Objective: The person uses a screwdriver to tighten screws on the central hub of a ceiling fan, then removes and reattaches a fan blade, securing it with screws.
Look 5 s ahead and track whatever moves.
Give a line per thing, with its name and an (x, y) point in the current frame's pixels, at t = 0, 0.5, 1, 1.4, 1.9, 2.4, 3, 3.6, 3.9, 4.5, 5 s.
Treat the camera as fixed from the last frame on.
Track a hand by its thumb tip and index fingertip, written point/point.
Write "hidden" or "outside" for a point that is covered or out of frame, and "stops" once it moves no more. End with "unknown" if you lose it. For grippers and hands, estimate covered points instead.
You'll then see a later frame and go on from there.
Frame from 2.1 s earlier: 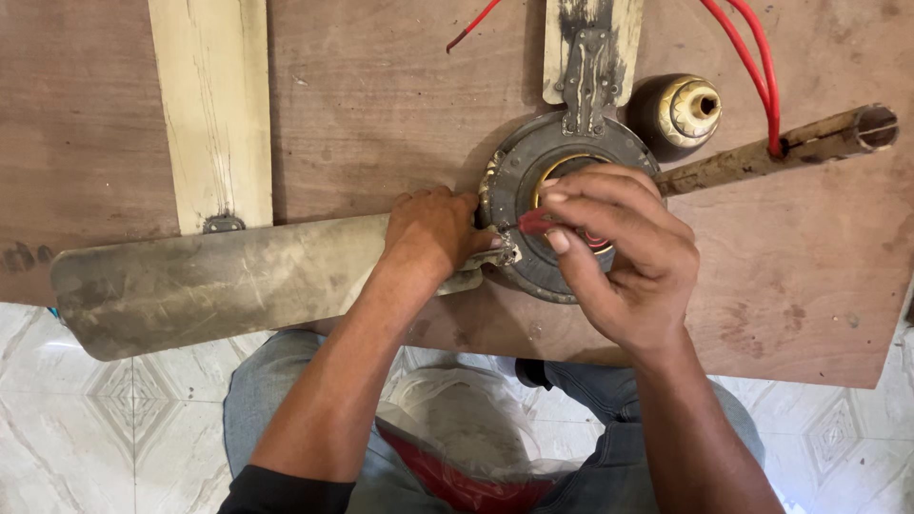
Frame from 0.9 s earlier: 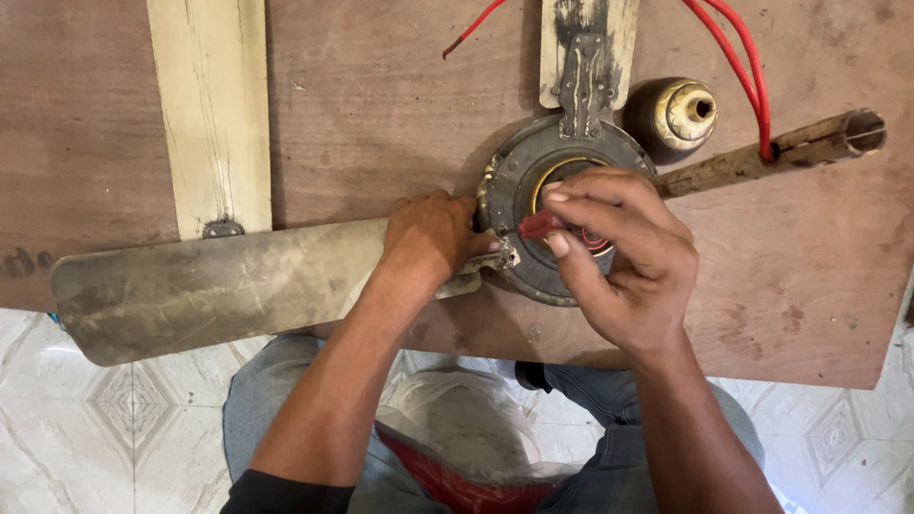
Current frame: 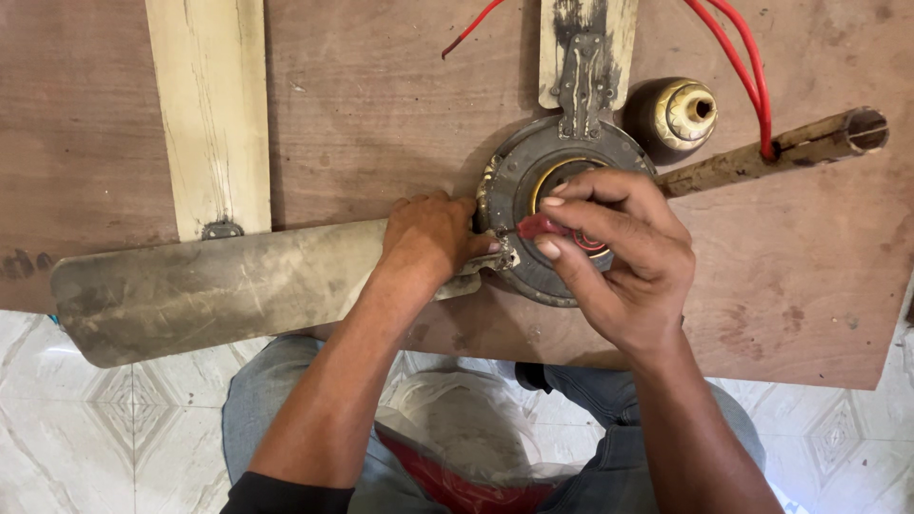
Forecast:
right hand: (542, 241)/(553, 207) (547, 241)/(558, 204) (559, 231)/(567, 196) (553, 236)/(561, 200) (549, 236)/(559, 204) (551, 236)/(565, 201) (554, 237)/(563, 204) (560, 236)/(562, 207) (549, 237)/(557, 207) (554, 234)/(564, 201) (565, 227)/(572, 189)

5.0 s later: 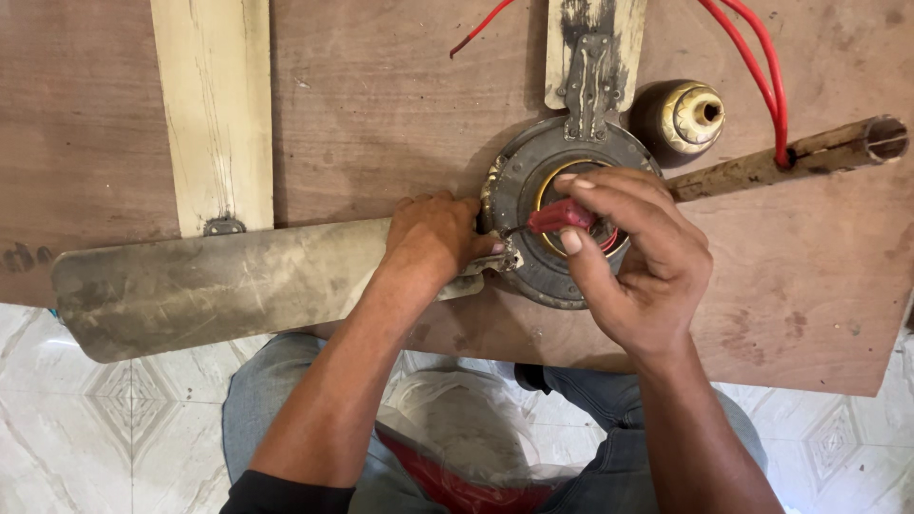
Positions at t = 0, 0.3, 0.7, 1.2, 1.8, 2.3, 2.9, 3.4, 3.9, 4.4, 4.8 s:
red-handled screwdriver: (546, 220) (544, 221) (543, 221) (541, 225) (541, 225) (538, 226) (573, 231) (566, 334) (538, 316) (516, 310) (516, 310)
small metal screw with washer: hidden hidden hidden hidden hidden hidden hidden (524, 185) (534, 183) (534, 181) (548, 193)
left hand: (504, 248)/(471, 222) (504, 249)/(472, 220) (505, 250)/(470, 222) (502, 250)/(471, 222) (489, 239)/(490, 198) (493, 227)/(505, 226) (497, 230)/(506, 216) (516, 187)/(517, 177) (527, 189)/(542, 180) (527, 185)/(531, 159) (536, 197)/(543, 161)
right hand: (569, 227)/(577, 189) (567, 231)/(576, 195) (560, 236)/(571, 199) (574, 234)/(572, 202) (566, 241)/(584, 195) (569, 238)/(558, 199) (595, 236)/(604, 198) (475, 363)/(453, 345) (461, 330)/(446, 310) (502, 267)/(499, 251) (567, 207)/(556, 187)

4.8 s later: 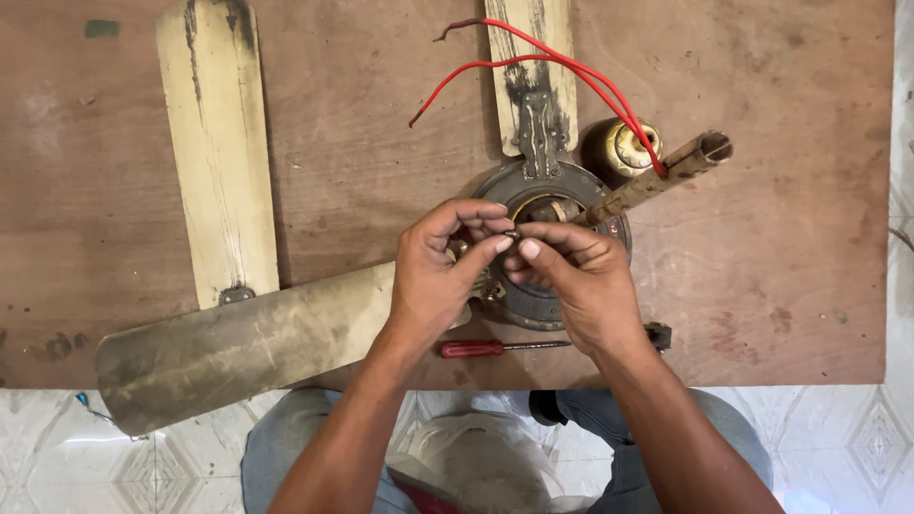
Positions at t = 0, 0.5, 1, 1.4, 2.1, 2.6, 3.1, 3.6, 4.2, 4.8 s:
left hand: (501, 240)/(502, 209) (507, 244)/(506, 212) (494, 308)/(493, 259) (484, 251)/(489, 222) (505, 255)/(510, 237) (493, 237)/(501, 225) (491, 235)/(509, 232) (492, 235)/(511, 232) (501, 235)/(504, 228) (517, 255)/(510, 221)
right hand: (532, 246)/(521, 230) (528, 246)/(521, 231) (527, 250)/(523, 231) (522, 258)/(515, 241) (528, 247)/(514, 247) (520, 253)/(517, 237) (513, 249)/(514, 226) (516, 249)/(515, 228) (519, 246)/(521, 225) (532, 234)/(514, 229)

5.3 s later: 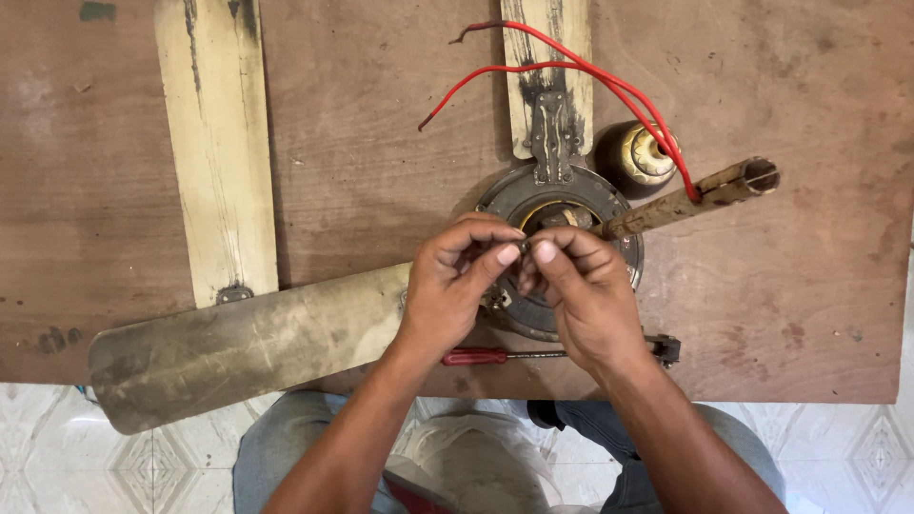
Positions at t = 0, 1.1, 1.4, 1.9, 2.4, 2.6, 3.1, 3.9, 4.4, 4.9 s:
dusty cream fan blade with metal bracket: (284, 337) (284, 337) (284, 337) (284, 337) (284, 337) (284, 337) (284, 337) (284, 337) (297, 322) (322, 429)
small metal screw with washer: (524, 246) (525, 244) (522, 252) (515, 247) (523, 255) (539, 271) (656, 281) hidden hidden hidden
left hand: (513, 249)/(519, 234) (507, 243)/(517, 236) (515, 258)/(528, 234) (498, 246)/(507, 239) (509, 246)/(520, 247) (505, 244)/(522, 253) (446, 252)/(435, 225) (450, 302)/(452, 313) (388, 268)/(381, 254) (407, 308)/(405, 296)
right hand: (540, 249)/(529, 245) (529, 258)/(529, 243) (527, 261)/(520, 251) (532, 262)/(531, 247) (528, 262)/(526, 242) (547, 284)/(548, 268) (663, 286)/(661, 274) (629, 283)/(629, 272) (624, 294)/(628, 276) (599, 292)/(577, 266)

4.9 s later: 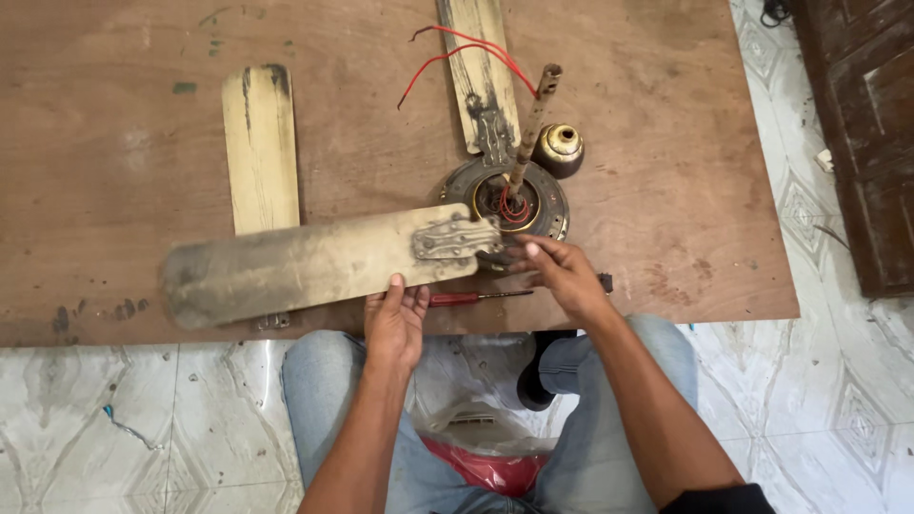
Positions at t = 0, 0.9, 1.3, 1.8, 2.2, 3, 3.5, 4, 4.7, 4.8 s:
dusty cream fan blade with metal bracket: (330, 263) (313, 286) (300, 289) (305, 282) (310, 283) (299, 327) (309, 291) stops
left hand: (396, 278)/(395, 272) (397, 275)/(397, 275) (395, 278)/(397, 275) (399, 275)/(401, 271) (399, 273)/(403, 274) (348, 305)/(394, 255) (392, 265)/(396, 245) stops
right hand: (531, 249)/(517, 240) (529, 237)/(516, 229) (521, 240)/(514, 232) (524, 235)/(516, 225) (522, 239)/(514, 221) (510, 253)/(504, 247) (518, 236)/(507, 242) (511, 242)/(504, 238) stops

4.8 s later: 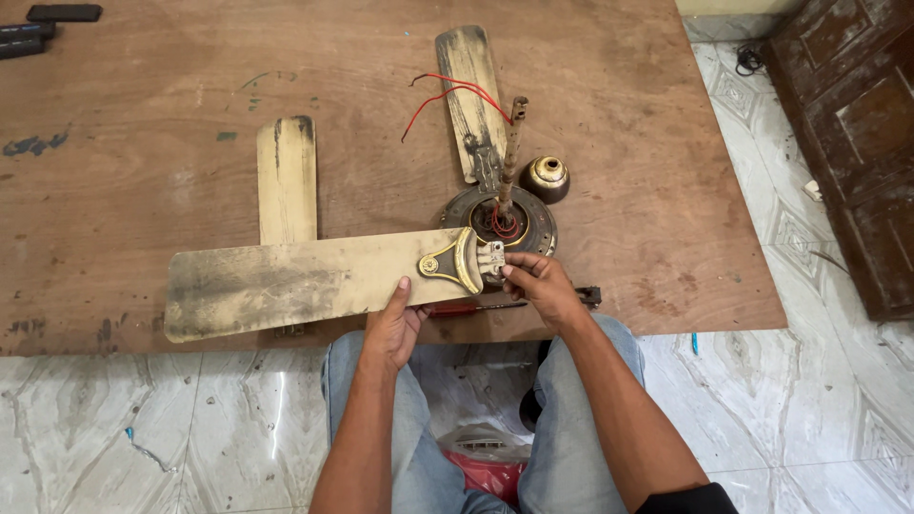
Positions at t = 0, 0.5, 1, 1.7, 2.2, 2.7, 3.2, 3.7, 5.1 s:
left hand: (404, 281)/(411, 267) (406, 282)/(412, 268) (407, 282)/(413, 268) (407, 284)/(412, 269) (407, 283)/(413, 269) (391, 282)/(397, 270) (386, 285)/(401, 269) (404, 286)/(416, 275) (403, 286)/(418, 278)
right hand: (507, 269)/(498, 261) (506, 270)/(497, 262) (509, 267)/(499, 264) (509, 269)/(501, 269) (511, 266)/(504, 270) (499, 283)/(500, 267) (506, 284)/(504, 278) (512, 284)/(502, 287) (512, 284)/(503, 299)

